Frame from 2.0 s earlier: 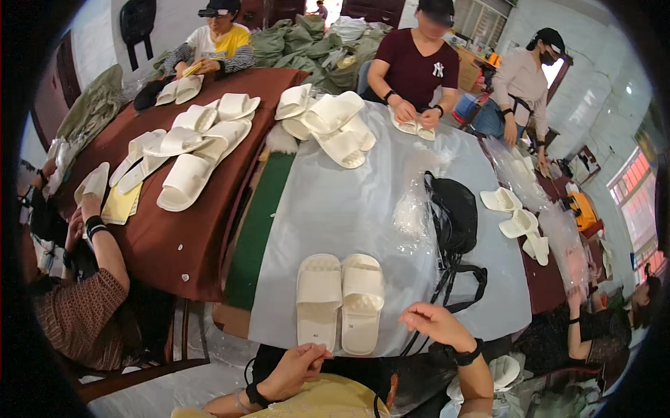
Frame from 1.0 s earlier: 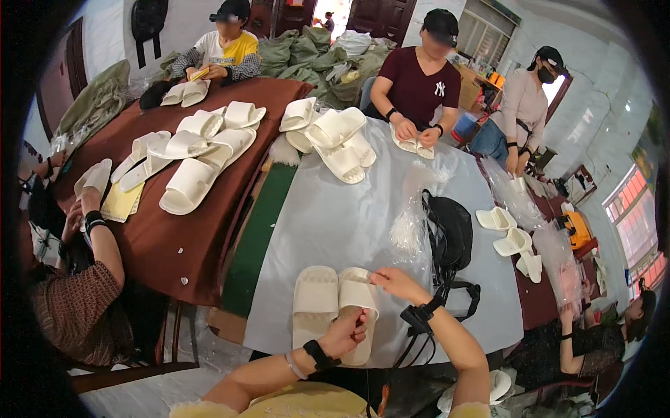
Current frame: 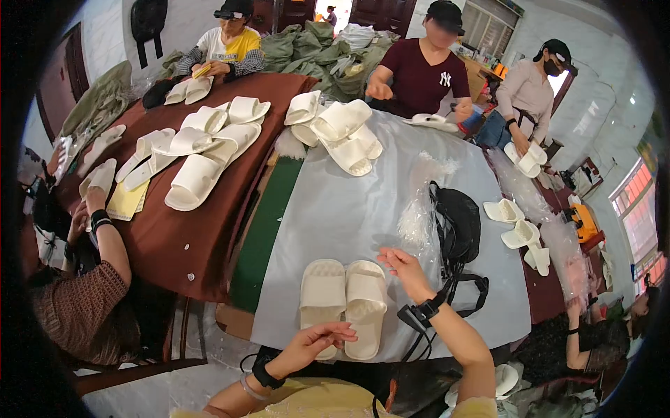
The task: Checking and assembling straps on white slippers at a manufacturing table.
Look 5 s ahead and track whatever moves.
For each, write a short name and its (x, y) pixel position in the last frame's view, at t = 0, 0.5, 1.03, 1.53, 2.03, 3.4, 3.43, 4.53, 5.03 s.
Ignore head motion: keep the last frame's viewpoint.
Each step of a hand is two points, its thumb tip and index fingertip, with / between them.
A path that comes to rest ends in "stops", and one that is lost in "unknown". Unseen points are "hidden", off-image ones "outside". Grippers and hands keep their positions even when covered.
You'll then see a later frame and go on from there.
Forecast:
white slide slipper: (322, 301) (322, 301) (321, 301) (322, 301) (320, 303) (322, 327) stops
thin clear plastic tie: hidden hidden hidden hidden hidden (353, 268) (353, 268) (347, 281) (347, 279)
left hand: (335, 337)/(350, 329) (319, 317)/(326, 314) (321, 306)/(326, 304) (325, 306)/(328, 300) (325, 305)/(328, 300) (350, 272)/(348, 267) (348, 271)/(348, 267) (342, 278)/(342, 272) (342, 275)/(344, 271)
right hand: (389, 253)/(381, 253) (345, 265)/(339, 264) (323, 267)/(325, 274) (328, 272)/(328, 280) (325, 275)/(324, 283) (370, 259)/(360, 260) (372, 260)/(362, 259) (355, 286)/(354, 282) (354, 285)/(354, 282)

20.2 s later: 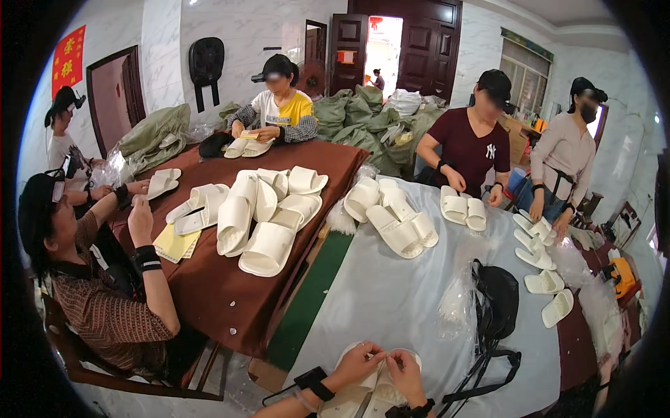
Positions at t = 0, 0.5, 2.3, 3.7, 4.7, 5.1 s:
white slide slipper: (236, 212) (236, 212) (256, 206) (422, 382) (380, 370) (392, 367)
white slide slipper: (246, 222) (246, 222) (266, 212) (348, 366) (340, 345) (346, 352)
left hand: (384, 355)/(380, 353) (382, 359)/(380, 357) (260, 236)/(254, 229) (367, 310)/(365, 302) (351, 392)/(350, 367) (357, 414)/(359, 384)
right hand: (389, 359)/(390, 358) (387, 362)/(388, 361) (489, 348)/(486, 342) (454, 371)/(449, 359) (387, 369)/(390, 336) (457, 357)/(461, 349)

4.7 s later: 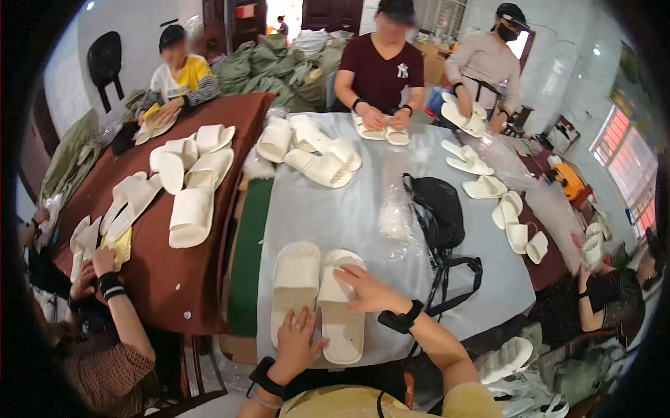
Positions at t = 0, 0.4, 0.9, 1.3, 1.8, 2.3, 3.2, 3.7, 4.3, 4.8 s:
white slide slipper: (295, 293) (303, 298) (308, 300) (300, 302) stops
left hand: (325, 337)/(313, 312) (340, 359)/(329, 326) (352, 362)/(357, 332) (357, 338)/(357, 317) (253, 324)/(263, 320) (265, 324)/(275, 321) (338, 342)/(335, 337) (323, 339)/(325, 327) (339, 339)/(340, 340) (320, 333)/(322, 336)
right hand: (350, 303)/(340, 268) (416, 274)/(417, 265) (460, 220)/(454, 218) (374, 325)/(371, 320) (357, 329)/(353, 327) (361, 336)/(356, 330) (347, 344)/(345, 341) (348, 338)/(340, 330) (348, 340)/(352, 307) (359, 325)/(356, 318)

